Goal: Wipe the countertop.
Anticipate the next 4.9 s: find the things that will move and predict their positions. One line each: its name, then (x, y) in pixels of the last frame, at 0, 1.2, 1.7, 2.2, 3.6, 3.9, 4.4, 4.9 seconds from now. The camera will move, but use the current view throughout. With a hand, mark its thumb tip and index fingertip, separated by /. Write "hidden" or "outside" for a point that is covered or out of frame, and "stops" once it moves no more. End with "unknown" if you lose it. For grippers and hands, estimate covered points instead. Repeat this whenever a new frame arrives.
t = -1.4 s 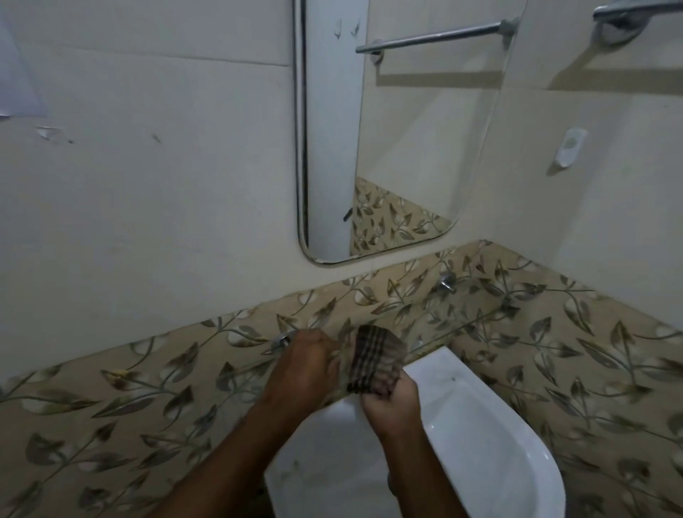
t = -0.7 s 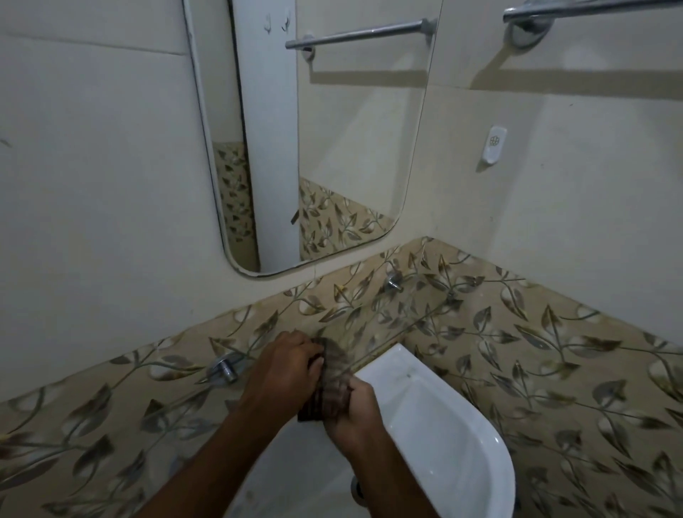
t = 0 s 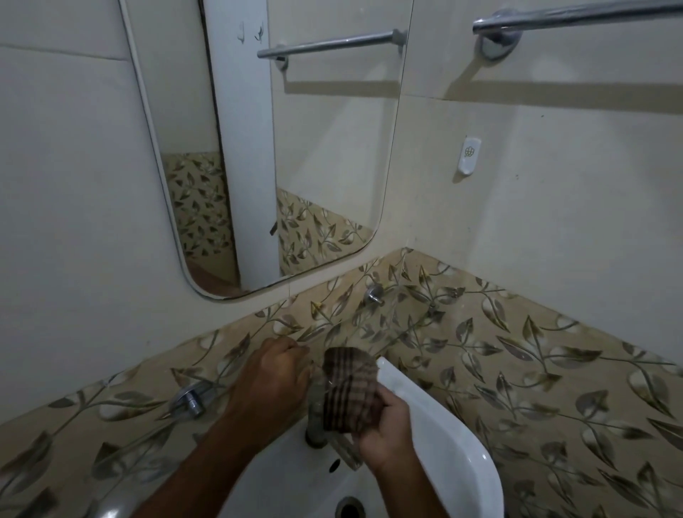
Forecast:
brown checked cloth: (350, 389) (411, 312) (333, 349) (313, 369) (127, 504) outside outside (277, 455)
left hand: (306, 365)/(308, 355) (319, 347)/(324, 335) (316, 349)/(313, 345) (304, 365)/(303, 352) (96, 454)/(112, 452) (101, 457)/(113, 454) (138, 452)/(150, 442) (203, 416)/(209, 405)
right hand: (365, 382)/(350, 381) (462, 302)/(421, 306) (370, 332)/(337, 331) (356, 351)/(302, 346) (200, 444)/(135, 467) (245, 459)/(162, 477) (277, 450)/(192, 469) (356, 410)/(281, 415)

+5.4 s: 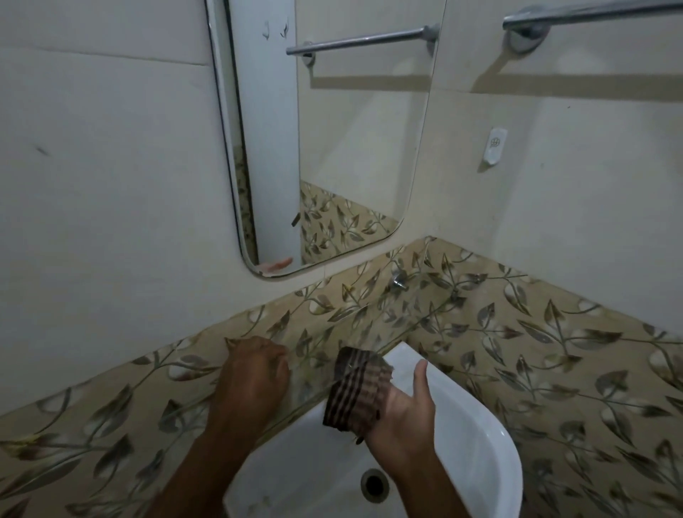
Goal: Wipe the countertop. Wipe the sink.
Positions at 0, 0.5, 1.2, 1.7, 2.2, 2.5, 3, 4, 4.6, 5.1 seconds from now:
brown checked cloth: (357, 390) (394, 336) (248, 405) (208, 474) outside outside outside (314, 429) outside outside
left hand: (279, 359)/(284, 359) (188, 408)/(193, 398) (156, 458)/(166, 446) outside outside outside outside outside/(229, 500) outside outside
right hand: (421, 360)/(355, 366) (390, 343)/(387, 353) (218, 432)/(210, 413) (233, 474)/(212, 449) (327, 514)/(316, 517) outside outside (316, 438)/(316, 419) outside outside

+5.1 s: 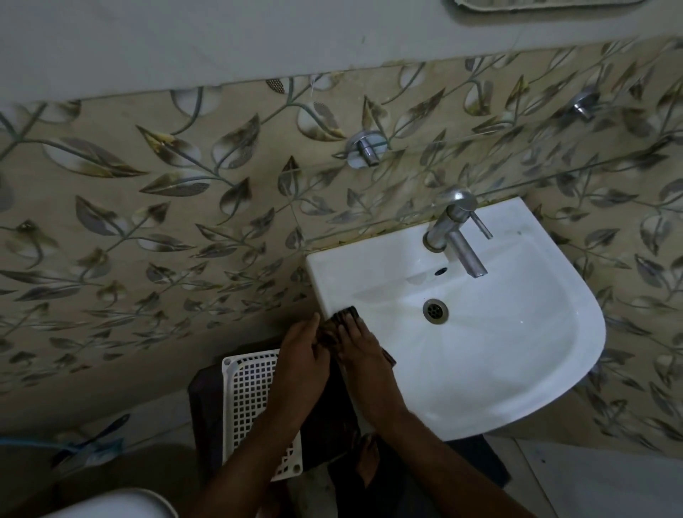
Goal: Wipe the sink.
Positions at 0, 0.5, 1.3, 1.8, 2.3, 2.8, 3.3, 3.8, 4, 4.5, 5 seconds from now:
brown checked cloth: (344, 329) (344, 327) (382, 389) (488, 383) (496, 394) (572, 354) (575, 331) (537, 257) (520, 231) (476, 241) (482, 228)
left hand: (319, 343)/(315, 312) (319, 357)/(322, 326) (353, 393)/(355, 365) (422, 438)/(433, 417) (478, 420)/(476, 389) (514, 413)/(513, 373) (533, 363)/(528, 328) (514, 305)/(504, 274) (501, 311)/(492, 280) (468, 290)/(467, 285) (450, 284)/(440, 260)
right hand: (342, 351)/(338, 326) (340, 351)/(339, 324) (367, 417)/(378, 380) (489, 404)/(507, 377) (487, 414)/(489, 387) (565, 367)/(599, 357) (575, 350)/(598, 330) (555, 275)/(548, 250) (539, 249)/(530, 224) (452, 250)/(455, 228) (481, 240)/(487, 218)

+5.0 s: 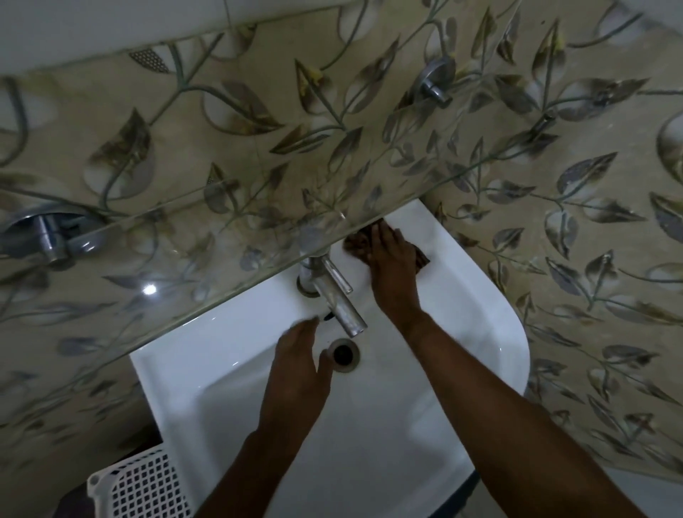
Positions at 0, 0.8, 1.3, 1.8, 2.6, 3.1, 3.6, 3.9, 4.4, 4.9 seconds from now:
brown checked cloth: (376, 246) (263, 306) (186, 379) (268, 508) (285, 503) (225, 408) (309, 358) (255, 397) (356, 334) (278, 418)
left hand: (328, 346)/(314, 312) (239, 373)/(228, 338) (149, 428)/(144, 386) (200, 495)/(207, 456) (206, 516)/(220, 477) (213, 466)/(213, 430) (234, 441)/(246, 415) (232, 437)/(243, 411) (238, 443)/(251, 422) (245, 443)/(253, 435)
right hand: (377, 261)/(379, 232) (279, 315)/(271, 291) (159, 416)/(155, 374) outside/(256, 490) (293, 515)/(282, 487) (213, 430)/(227, 412) (309, 375)/(311, 355) (257, 424)/(256, 417) (363, 358)/(369, 327) (265, 446)/(264, 422)

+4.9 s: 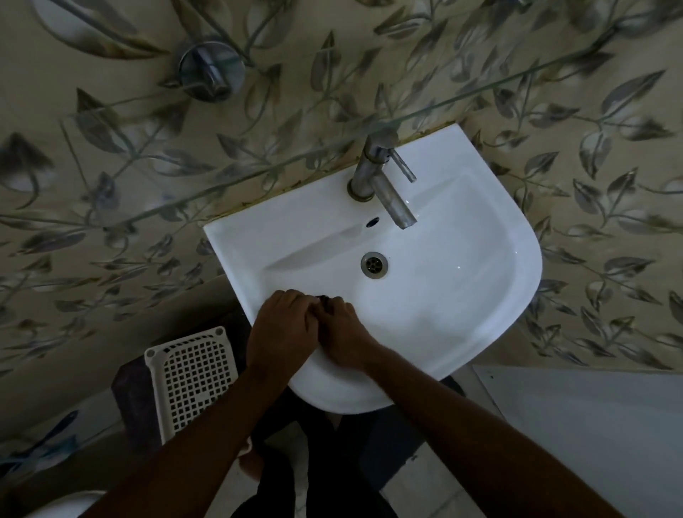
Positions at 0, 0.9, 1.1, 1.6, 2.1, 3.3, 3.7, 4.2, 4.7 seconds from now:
brown checked cloth: (324, 305) (320, 359) (376, 359) (298, 353) (399, 350) (478, 267) (424, 287) (445, 215) (355, 282)
left hand: (308, 310)/(312, 308) (290, 332)/(301, 322) (288, 336)/(300, 323) (266, 334)/(275, 317) (356, 364)/(363, 345) (421, 343)/(439, 321) (408, 328)/(424, 307) (377, 315)/(391, 292) (376, 317)/(389, 300)
right hand: (314, 324)/(311, 309) (327, 379)/(323, 362) (386, 367)/(385, 358) (306, 397)/(307, 351) (400, 377)/(407, 350) (501, 284)/(490, 272) (432, 300)/(427, 277) (450, 233)/(449, 207) (370, 295)/(356, 276)

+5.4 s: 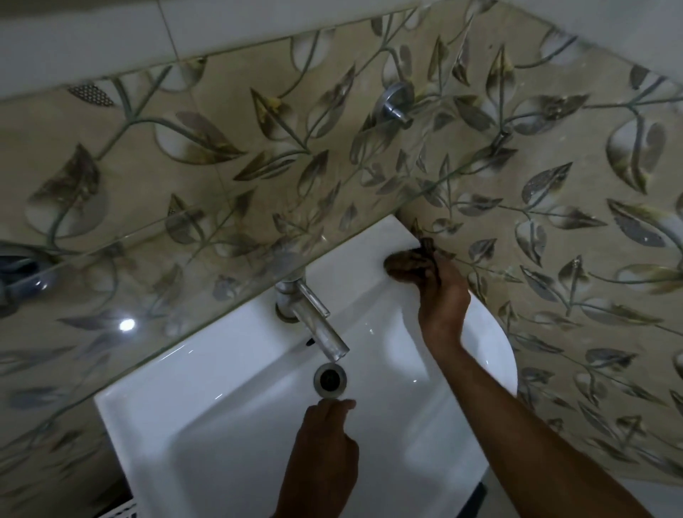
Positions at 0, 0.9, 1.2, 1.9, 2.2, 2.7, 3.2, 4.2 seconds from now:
brown checked cloth: (412, 264) (435, 272) (394, 241) (484, 359) (412, 259) (348, 303) (257, 405) (307, 427)
left hand: (345, 436)/(359, 398) (337, 449)/(345, 390) (339, 435)/(349, 392) (342, 450)/(357, 420) (298, 440)/(306, 393) (278, 438)/(271, 390) (253, 457)/(248, 413) (265, 456)/(275, 427)
right hand: (430, 273)/(428, 256) (451, 300)/(446, 274) (413, 260)/(400, 241) (508, 401)/(489, 358) (416, 276)/(410, 249) (348, 330)/(347, 301) (260, 395)/(271, 391) (318, 448)/(302, 432)

